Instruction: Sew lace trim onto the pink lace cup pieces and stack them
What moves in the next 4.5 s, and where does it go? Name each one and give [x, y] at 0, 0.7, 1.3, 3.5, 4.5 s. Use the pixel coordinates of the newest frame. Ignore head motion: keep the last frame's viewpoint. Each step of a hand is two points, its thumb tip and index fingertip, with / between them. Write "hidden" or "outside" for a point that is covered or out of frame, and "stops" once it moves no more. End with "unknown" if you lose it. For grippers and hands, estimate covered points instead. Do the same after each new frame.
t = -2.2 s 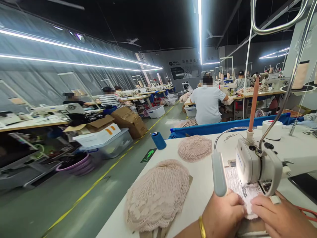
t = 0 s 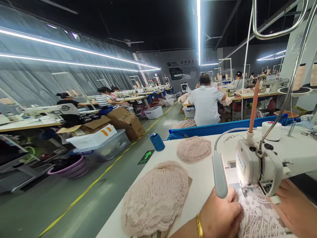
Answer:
pink lace-covered bra cup: [258, 215] [253, 214] [254, 214] [247, 211] [232, 223]
left hand: [237, 213]/[234, 217] [245, 217]/[245, 219] [251, 223]/[246, 220] [242, 201]/[240, 203] unknown
right hand: [272, 202]/[265, 207] [270, 215]/[258, 220] [272, 216]/[254, 216] [266, 206]/[246, 200] [241, 222]/[230, 209]

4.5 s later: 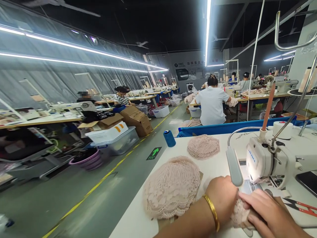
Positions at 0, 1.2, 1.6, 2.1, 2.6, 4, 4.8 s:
pink lace-covered bra cup: [241, 213] [256, 216] [258, 218] [255, 214] [256, 215] [261, 213] [257, 211]
right hand: [249, 213]/[239, 200] [257, 205]/[255, 208] [258, 204]/[261, 215] [261, 203]/[264, 214] [258, 204]/[261, 215] [266, 205]/[256, 206] [266, 203]/[254, 196]

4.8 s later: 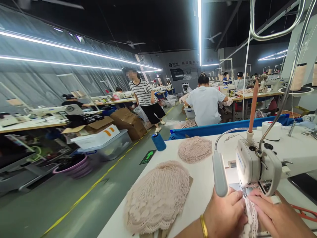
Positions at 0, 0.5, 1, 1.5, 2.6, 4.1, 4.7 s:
pink lace-covered bra cup: [250, 218] [249, 216] [243, 202] [246, 207] [241, 201] [242, 198] [244, 210]
left hand: [246, 215]/[244, 207] [245, 212]/[245, 203] [241, 220]/[240, 221] [237, 209]/[239, 211] [252, 227]/[248, 227] [247, 211]/[246, 215] [241, 201]/[241, 197]
right hand: [259, 208]/[247, 201] [260, 205]/[247, 196] [256, 208]/[258, 219] [256, 198]/[254, 209] [264, 218]/[264, 228] [268, 208]/[256, 211] [260, 212]/[243, 205]

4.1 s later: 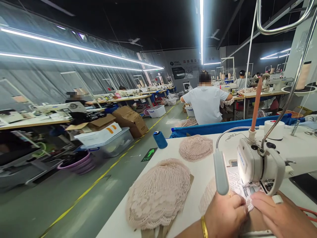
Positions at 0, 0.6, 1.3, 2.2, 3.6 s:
pink lace-covered bra cup: [243, 196] [244, 208] [262, 211] [254, 205] [253, 204]
left hand: [248, 210]/[246, 213] [242, 200]/[242, 196] [243, 217]/[241, 213] [244, 212]/[243, 210] [251, 216]/[249, 207]
right hand: [269, 207]/[256, 209] [261, 211]/[243, 203] [281, 194]/[270, 198] [270, 211]/[255, 210] [259, 202]/[254, 203]

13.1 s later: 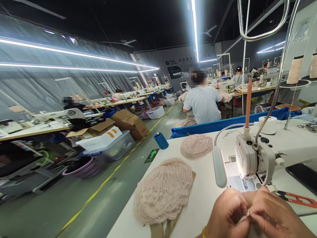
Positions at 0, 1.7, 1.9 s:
pink lace piece: [252, 226] [260, 229] [258, 223]
left hand: [247, 222]/[243, 221] [256, 221]/[246, 221] [245, 207]/[245, 200]
right hand: [252, 213]/[256, 226] [255, 208]/[264, 224] [253, 194]/[252, 200]

